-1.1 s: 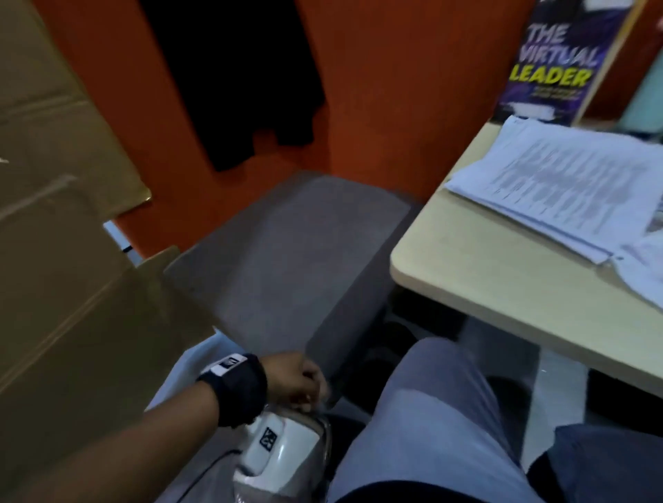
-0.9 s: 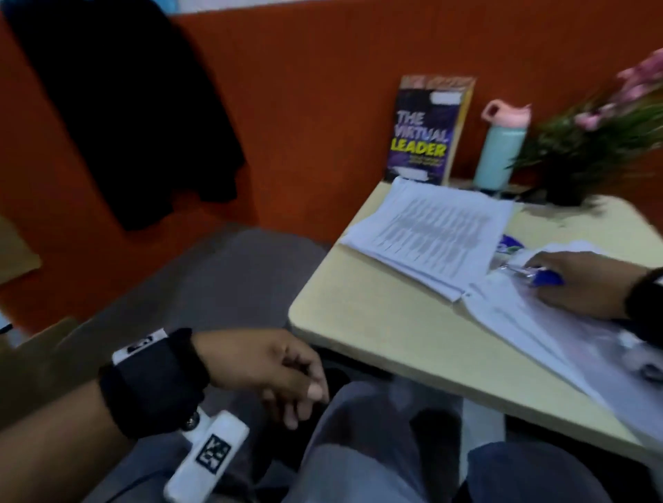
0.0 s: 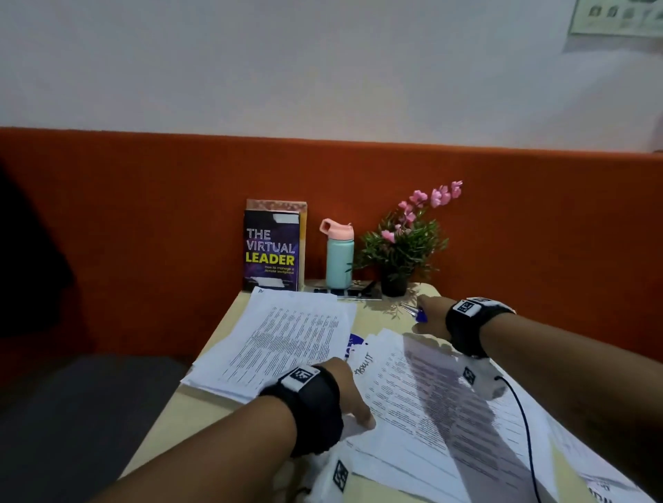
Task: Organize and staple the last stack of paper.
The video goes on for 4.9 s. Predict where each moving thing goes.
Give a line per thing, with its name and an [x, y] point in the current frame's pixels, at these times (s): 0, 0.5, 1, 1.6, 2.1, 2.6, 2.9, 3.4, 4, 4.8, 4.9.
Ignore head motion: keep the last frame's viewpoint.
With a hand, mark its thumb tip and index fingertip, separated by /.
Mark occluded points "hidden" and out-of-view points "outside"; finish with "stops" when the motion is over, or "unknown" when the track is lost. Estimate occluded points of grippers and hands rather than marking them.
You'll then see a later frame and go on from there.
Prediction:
blue stapler: [422, 315] [433, 342] [482, 350] stops
paper stack headed TASKLIST: [440, 420] [402, 402] [362, 368] [384, 337] [404, 353] [399, 316] [401, 317] [398, 323] [409, 348] [413, 360] [413, 360]
left hand: [378, 429]/[352, 405] [322, 380]/[324, 376] [287, 325]/[293, 323] [322, 269]/[315, 266] [337, 277]/[347, 265] [339, 257]/[345, 259] [340, 262]/[345, 266] [336, 280]/[340, 286] [355, 283]/[353, 300] [360, 263]/[362, 279] [362, 262]/[364, 281]
right hand: [415, 326]/[423, 316] [415, 318]/[423, 322] [438, 259]/[387, 277] [436, 278]/[424, 256] [441, 284]/[431, 264] [449, 288]/[435, 266] [454, 283]/[440, 266] [442, 302]/[437, 283] [365, 239]/[372, 240] [370, 234]/[375, 236] [373, 233]/[375, 237]

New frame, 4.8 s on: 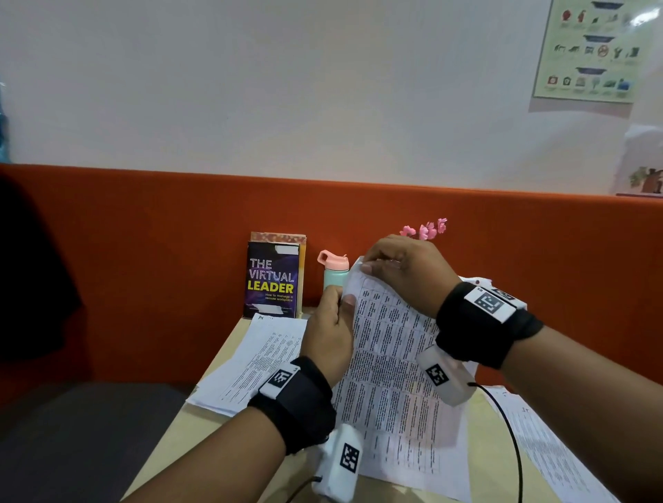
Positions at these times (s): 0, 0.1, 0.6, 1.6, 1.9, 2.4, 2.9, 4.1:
blue stapler: [441, 357] [441, 357] [441, 357] [441, 357] [441, 357] [441, 357] [422, 363] [347, 217]
paper stack headed TASKLIST: [399, 379] [400, 379] [406, 394] [409, 391] [405, 378] [340, 357] [336, 362] [386, 390]
left hand: [352, 290]/[354, 304] [353, 290]/[356, 306] [351, 281]/[358, 286] [354, 287]/[359, 301] [353, 302]/[349, 319] [290, 301]/[289, 311] [279, 308]/[283, 315] [353, 318]/[343, 323]
right hand: [360, 266]/[365, 268] [363, 265]/[365, 268] [358, 277]/[354, 275] [358, 269]/[359, 273] [352, 259]/[358, 267] [419, 253]/[418, 263] [407, 375]/[432, 370] [346, 194]/[348, 224]

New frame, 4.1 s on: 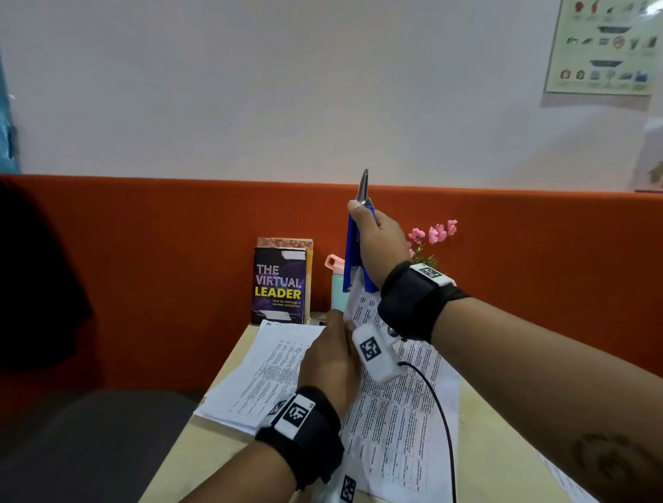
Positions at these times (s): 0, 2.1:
blue stapler: [358, 236] [427, 379]
paper stack headed TASKLIST: [399, 404] [304, 383]
left hand: [363, 328]/[352, 333] [262, 370]/[258, 371]
right hand: [354, 200]/[356, 230] [412, 353]/[425, 354]

